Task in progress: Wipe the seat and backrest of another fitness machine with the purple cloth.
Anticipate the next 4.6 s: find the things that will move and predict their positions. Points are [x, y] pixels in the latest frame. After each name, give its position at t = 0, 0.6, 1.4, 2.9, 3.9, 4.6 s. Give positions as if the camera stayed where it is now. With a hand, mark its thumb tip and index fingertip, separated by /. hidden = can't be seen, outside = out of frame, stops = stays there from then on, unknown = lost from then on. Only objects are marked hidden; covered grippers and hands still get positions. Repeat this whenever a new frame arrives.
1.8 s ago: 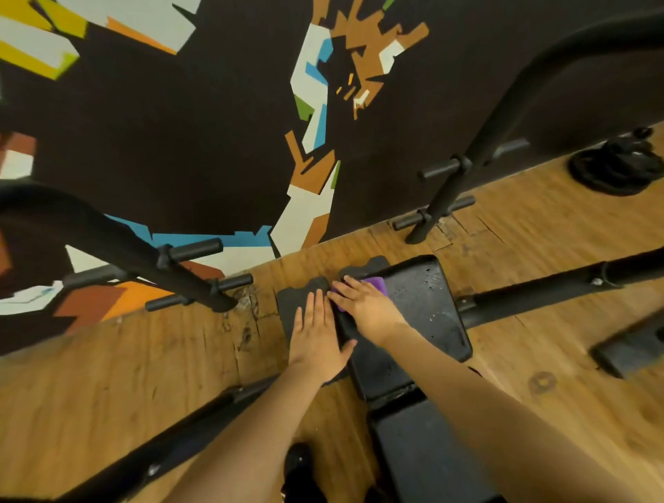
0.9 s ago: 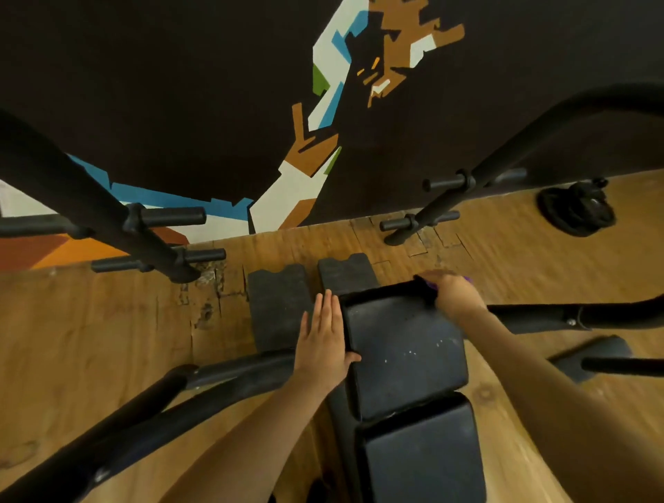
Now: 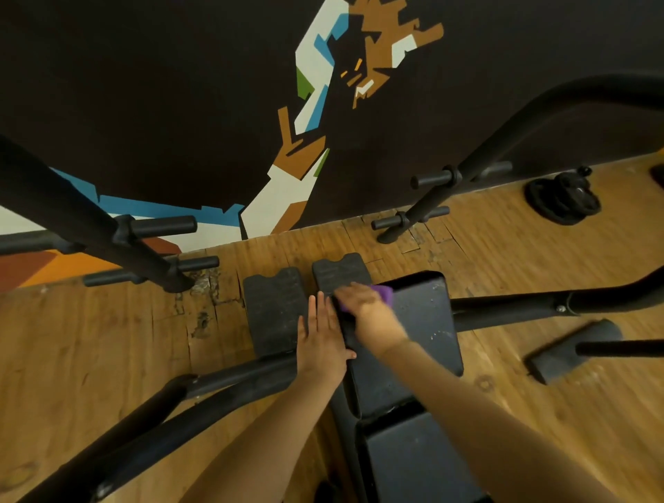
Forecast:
purple cloth: [371, 297] [412, 303] [388, 295] [376, 309] [379, 334] [376, 344]
left hand: [354, 347]/[324, 292] [354, 349]/[322, 293] [357, 351]/[329, 290] [355, 349]/[330, 290] [355, 350]/[359, 283] [352, 343]/[368, 287]
right hand: [353, 321]/[339, 276] [380, 317]/[379, 282] [400, 291]/[392, 264] [363, 323]/[357, 305] [355, 354]/[357, 329] [343, 356]/[357, 324]

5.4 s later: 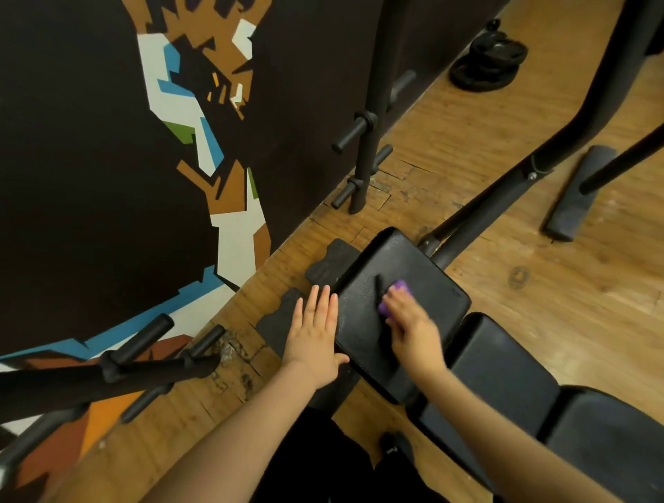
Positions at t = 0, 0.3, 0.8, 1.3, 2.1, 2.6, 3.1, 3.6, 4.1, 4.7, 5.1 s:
purple cloth: [394, 298] [372, 335] [416, 300] [392, 350] [451, 273] [404, 342] [449, 294] [392, 372] [419, 252] [450, 295] [384, 262]
left hand: [350, 346]/[329, 289] [340, 345]/[330, 288] [348, 348]/[331, 291] [354, 348]/[331, 288] [369, 342]/[354, 278] [366, 341]/[355, 281] [359, 338]/[355, 282] stops
right hand: [392, 323]/[383, 297] [359, 352]/[349, 333] [416, 318]/[412, 295] [370, 368]/[368, 342] [452, 281]/[454, 262] [392, 357]/[382, 337] [450, 308]/[446, 285] [379, 381]/[373, 364] [420, 265]/[419, 238] [455, 314]/[452, 285] [369, 270]/[375, 244]

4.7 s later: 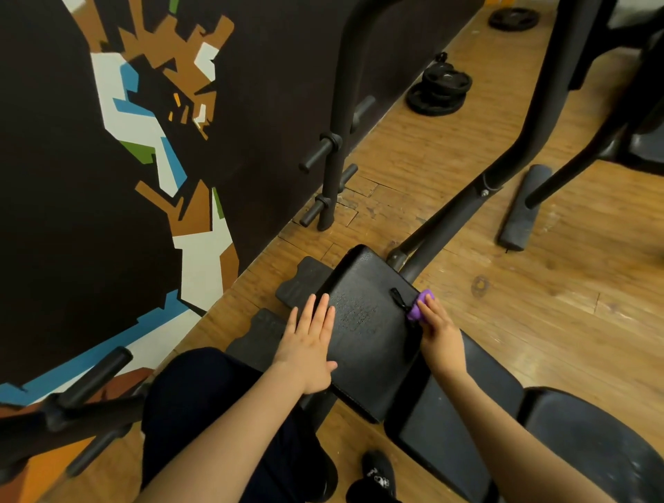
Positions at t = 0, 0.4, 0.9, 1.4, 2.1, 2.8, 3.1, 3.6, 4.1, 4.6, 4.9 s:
purple cloth: [419, 308] [355, 279] [395, 311] [384, 327] [381, 341] [362, 352] [327, 340] [364, 381] [365, 382] [410, 299] [374, 255]
left hand: [336, 357]/[329, 300] [334, 357]/[329, 300] [335, 356]/[330, 300] [338, 358]/[318, 297] [331, 371]/[296, 305] [324, 377]/[281, 317] [319, 392]/[284, 319] [324, 398]/[285, 324] [319, 355]/[293, 312] [343, 312]/[322, 273] [343, 308]/[322, 270]
right hand: [425, 326]/[420, 298] [341, 288]/[346, 261] [391, 320]/[392, 302] [376, 342]/[379, 314] [371, 360]/[376, 324] [348, 371]/[347, 337] [322, 354]/[322, 325] [345, 397]/[343, 373] [351, 400]/[344, 374] [406, 297]/[406, 280] [364, 258]/[365, 243]

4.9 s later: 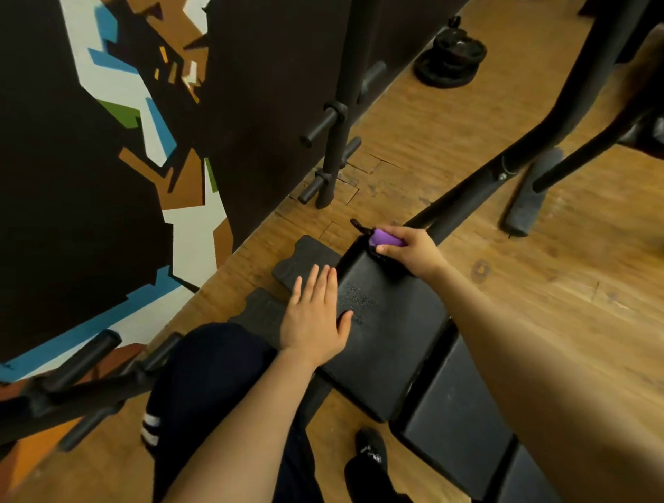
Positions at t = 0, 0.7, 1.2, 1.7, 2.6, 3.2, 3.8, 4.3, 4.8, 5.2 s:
purple cloth: [386, 244] [391, 248] [410, 242] [454, 310] [448, 315] [455, 328] [406, 395] [405, 447] [306, 351] [361, 388]
left hand: [352, 303]/[330, 260] [356, 314]/[338, 260] [355, 313]/[338, 260] [355, 313]/[338, 260] [353, 315]/[336, 264] [353, 316]/[337, 264] [353, 315]/[338, 264] [349, 316]/[333, 271] [264, 368]/[263, 326] [279, 376]/[275, 331]
right hand: [376, 248]/[377, 230] [383, 251]/[386, 235] [403, 242]/[401, 234] [446, 314]/[444, 298] [447, 309]/[451, 303] [450, 324]/[451, 315] [405, 384]/[403, 379] [394, 432]/[390, 427] [308, 372]/[280, 356] [357, 421]/[344, 415]

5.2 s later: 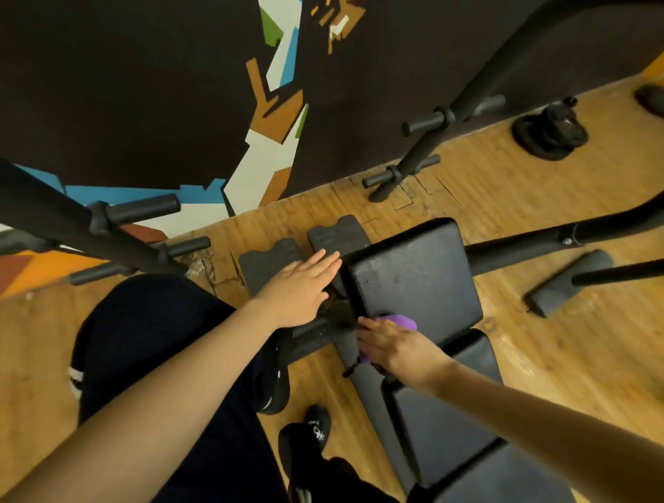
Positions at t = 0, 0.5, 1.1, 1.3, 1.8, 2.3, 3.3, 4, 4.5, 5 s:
purple cloth: [388, 332] [400, 345] [397, 345] [374, 275] [373, 298] [388, 328] [389, 325] [414, 364] [483, 362] [458, 351]
left hand: [326, 289]/[339, 252] [325, 294]/[341, 253] [316, 286]/[343, 250] [319, 281]/[343, 247] [311, 288]/[341, 248] [315, 287]/[341, 246] [346, 283]/[343, 251] [417, 306]/[430, 267] [407, 327]/[416, 288] [408, 326]/[418, 289]
right hand: [374, 356]/[362, 347] [395, 366]/[372, 344] [395, 391]/[374, 374] [363, 306]/[347, 288] [362, 343]/[345, 323] [382, 370]/[357, 351] [371, 349]/[371, 308] [394, 379]/[399, 349] [460, 359]/[457, 346] [454, 354]/[456, 340]

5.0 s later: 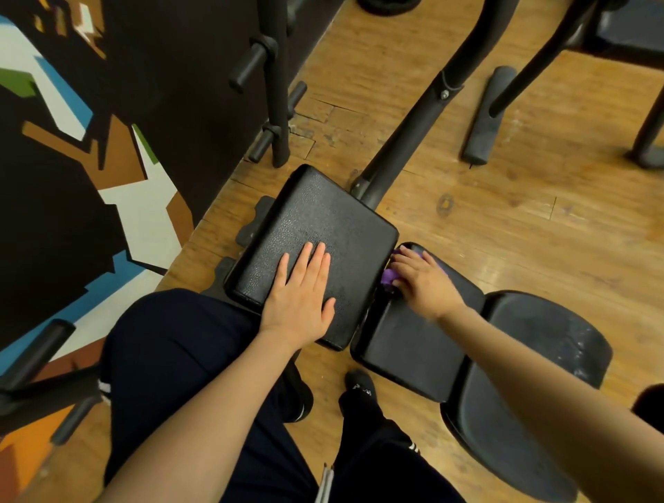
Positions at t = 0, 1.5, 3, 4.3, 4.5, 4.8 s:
purple cloth: [397, 275] [405, 288] [377, 348] [408, 273] [425, 275] [435, 280]
right hand: [394, 282]/[391, 266] [389, 298]/[398, 278] [370, 358]/[380, 322] [403, 274]/[416, 255] [423, 277]/[433, 259] [432, 281]/[444, 263]

